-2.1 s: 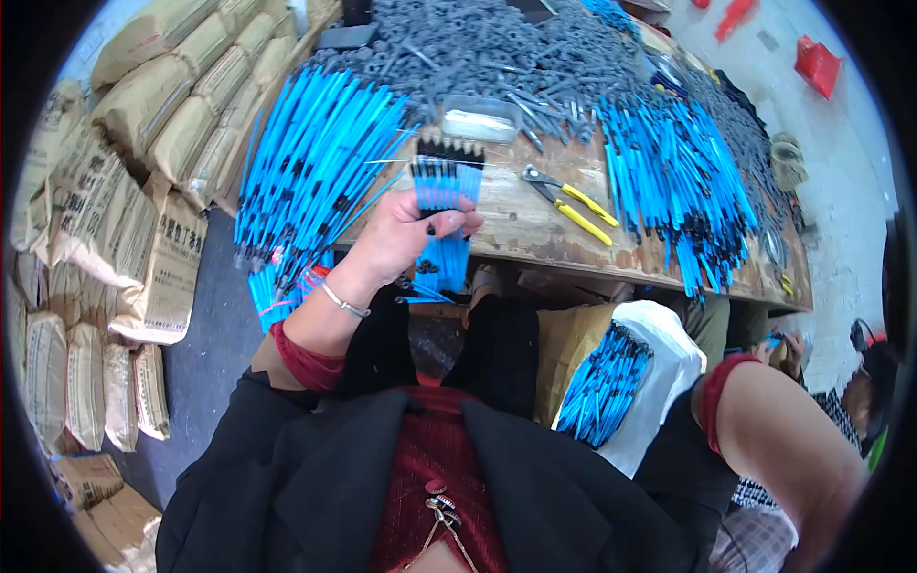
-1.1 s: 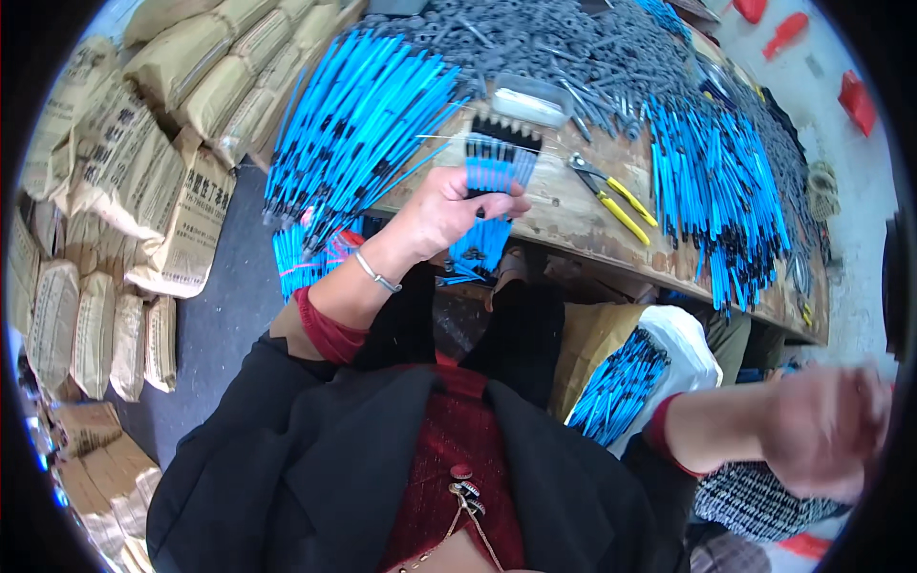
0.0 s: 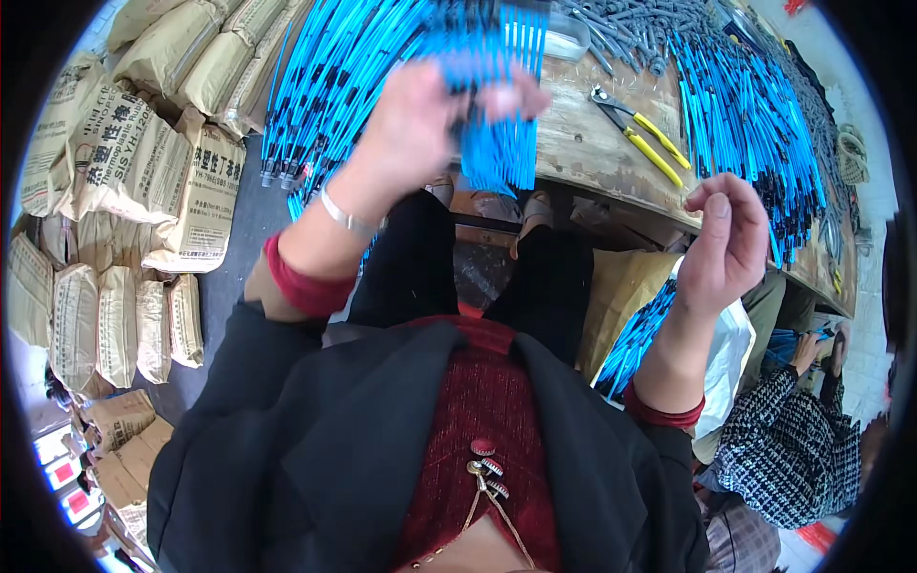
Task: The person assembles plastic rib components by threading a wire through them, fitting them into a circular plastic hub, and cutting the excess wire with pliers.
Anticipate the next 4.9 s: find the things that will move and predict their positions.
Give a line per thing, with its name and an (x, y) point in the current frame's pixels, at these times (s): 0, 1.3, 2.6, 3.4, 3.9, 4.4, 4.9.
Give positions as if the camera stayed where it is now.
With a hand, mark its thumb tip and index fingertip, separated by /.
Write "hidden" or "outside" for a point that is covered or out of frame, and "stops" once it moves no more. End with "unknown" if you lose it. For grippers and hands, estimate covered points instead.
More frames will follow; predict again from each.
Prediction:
bundle of blue and black ribs: (494, 93) (519, 228) (507, 240) (505, 237) (497, 227) (501, 235) (507, 238)
thin metal wire: hidden hidden hidden (564, 139) (552, 128) (528, 118) (545, 122)
left hand: (517, 113)/(531, 92) (497, 258)/(528, 252) (491, 260)/(512, 249) (502, 260)/(512, 249) (505, 251)/(527, 233) (506, 248)/(534, 233) (491, 247)/(531, 239)
right hand: (722, 201)/(731, 175) (564, 26)/(565, 22) (596, 167)/(588, 154) (589, 151)/(579, 140) (579, 136)/(569, 127) (577, 136)/(543, 118) (592, 140)/(569, 136)

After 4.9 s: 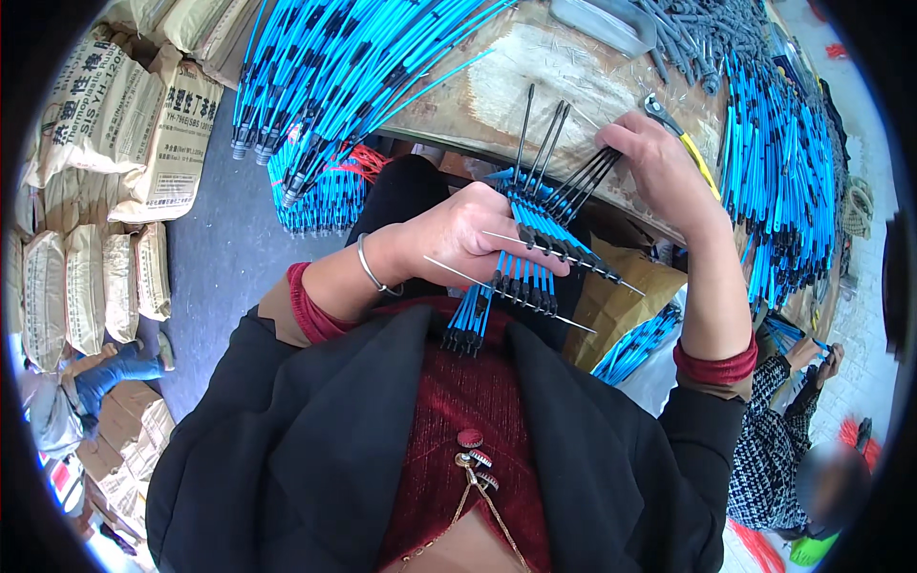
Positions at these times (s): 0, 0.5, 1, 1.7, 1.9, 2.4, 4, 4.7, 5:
bundle of blue and black ribs: (526, 251) (522, 246) (522, 238) (521, 237) (520, 230) (521, 227) (517, 222) (510, 217) (514, 306)
thin metal wire: (586, 119) (580, 124) (576, 124) (575, 121) (573, 119) (574, 115) (559, 94) hidden hidden
left hand: (508, 262)/(558, 266) (518, 263)/(563, 264) (529, 260)/(568, 254) (530, 252)/(564, 246) (532, 254)/(563, 246) (529, 257)/(558, 249) (528, 252)/(557, 239) (521, 250)/(547, 247) (500, 322)/(529, 322)
right hand: (635, 153)/(610, 142) (631, 144)/(605, 133) (627, 137)/(600, 125) (624, 132)/(599, 123) (622, 130)/(597, 121) (624, 134)/(596, 120) (600, 136)/(571, 115) (591, 127)/(529, 98) (587, 164)/(547, 141)

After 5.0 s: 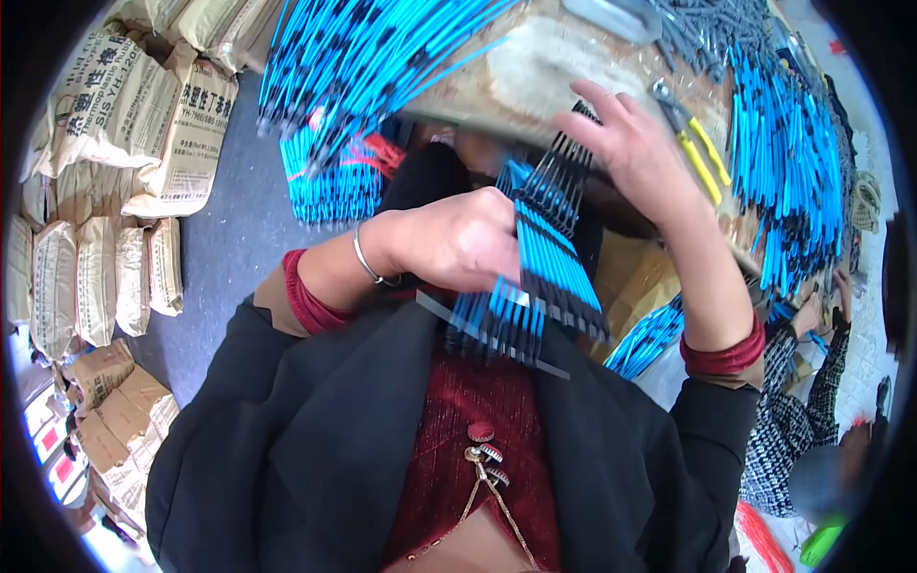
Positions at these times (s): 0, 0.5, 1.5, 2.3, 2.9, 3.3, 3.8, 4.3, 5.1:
bundle of blue and black ribs: (537, 272) (487, 312) (507, 262) (517, 244) (522, 223) (520, 223) (527, 218) (505, 229) (504, 222)
left hand: (524, 286)/(553, 285) (494, 344)/(516, 338) (489, 314)/(522, 248) (514, 232)/(527, 220) (490, 196)/(509, 142) outside outside (454, 154)/(481, 117) (462, 155)/(483, 129)
right hand: (604, 139)/(565, 115) (502, 277)/(477, 261) (481, 259)/(536, 221) (492, 236)/(528, 210) (499, 219)/(532, 206) (498, 218)/(529, 206) (507, 217)/(537, 203) (487, 228)/(513, 212) (484, 220)/(512, 202)

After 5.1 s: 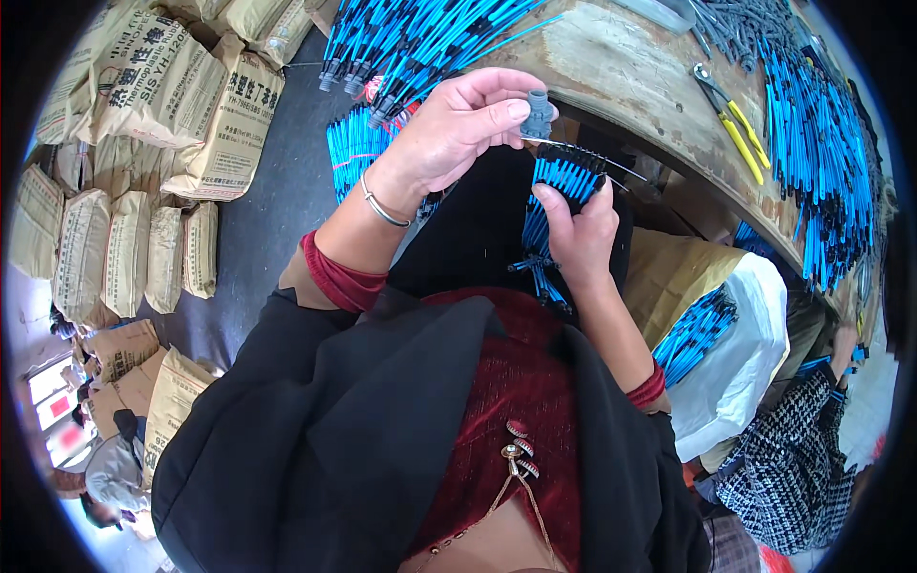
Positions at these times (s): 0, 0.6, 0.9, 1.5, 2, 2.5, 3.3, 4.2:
bundle of blue and black ribs: (560, 189) (562, 181) (563, 184) (561, 187) (555, 192) (546, 189) (538, 208) (544, 226)
grey circular plastic hub: (536, 115) (548, 110) (550, 113) (546, 120) (540, 126) (533, 125) (529, 133) (549, 158)
left hand: (526, 108)/(544, 89) (540, 144)/(551, 96) (551, 157)/(552, 86) (543, 150)/(547, 98) (538, 154)/(539, 111) (534, 152)/(535, 113) (519, 157)/(538, 115) (532, 184)/(562, 144)
right hand: (541, 185)/(568, 171) (545, 176)/(572, 164) (535, 177)/(571, 162) (529, 185)/(569, 166) (532, 188)/(564, 171) (532, 180)/(562, 161) (548, 172)/(542, 168) (553, 191)/(529, 181)

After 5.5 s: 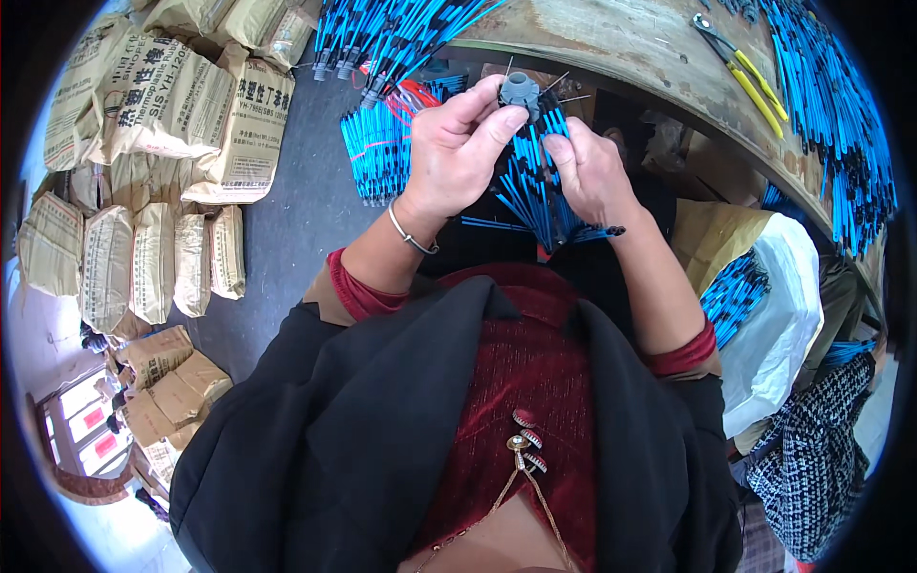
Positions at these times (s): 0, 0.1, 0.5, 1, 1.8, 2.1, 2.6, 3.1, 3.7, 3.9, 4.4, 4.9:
bundle of blue and black ribs: (533, 175) (530, 177) (519, 170) (531, 194) (528, 195) (533, 203) (515, 192) (528, 194) (548, 184) (566, 196) (546, 210) (552, 236)
grey circular plastic hub: (519, 93) (513, 93) (500, 81) (510, 116) (508, 105) (513, 124) (482, 102) (496, 110) (540, 90) (571, 112) (566, 130) (587, 152)
yellow-handled pliers: (741, 70) (741, 70) (741, 70) (741, 70) (741, 70) (741, 70) (741, 70) (741, 70) (741, 70) (738, 66) (808, 120) (674, 184)
left hand: (515, 109)/(515, 80) (513, 110)/(514, 80) (522, 109)/(517, 98) (526, 138)/(535, 116) (539, 133)/(532, 102) (545, 157)/(547, 109) (528, 129)/(522, 97) (536, 122)/(533, 115) (578, 123)/(578, 112) (602, 140)/(613, 117) (613, 191)/(614, 133) (625, 241)/(631, 160)
right hand: (544, 138)/(551, 134) (537, 140)/(544, 138) (527, 133)/(536, 135) (534, 153)/(541, 162) (527, 156)/(540, 158) (546, 169)/(549, 163) (521, 138)/(515, 127) (549, 158)/(550, 147) (602, 163)/(604, 148) (744, 87)/(751, 74) (801, 116)/(806, 88) (722, 220)/(684, 138)

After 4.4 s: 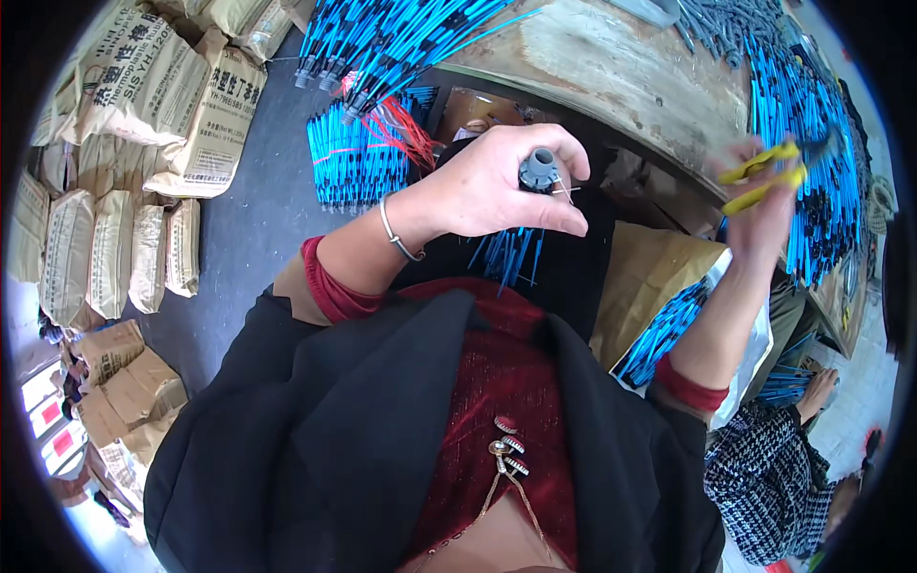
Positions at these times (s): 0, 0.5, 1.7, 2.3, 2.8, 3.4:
bundle of blue and black ribs: (512, 244) (515, 268) (520, 263) (515, 261) (523, 265) (522, 265)
grey circular plastic hub: (539, 169) (557, 192) (568, 187) (565, 182) (571, 194) (573, 198)
yellow-handled pliers: (774, 168) (634, 225) (654, 232) (636, 238) (636, 259) (639, 272)
left hand: (577, 230)/(584, 176) (584, 277)/(597, 202) (596, 270)/(598, 206) (598, 246)/(593, 194) (583, 278)/(603, 227) (585, 267)/(600, 225)
right hand: (768, 166)/(777, 138) (677, 258)/(650, 186) (688, 244)/(681, 213) (657, 274)/(658, 234) (631, 322)/(653, 260) (638, 332)/(653, 271)

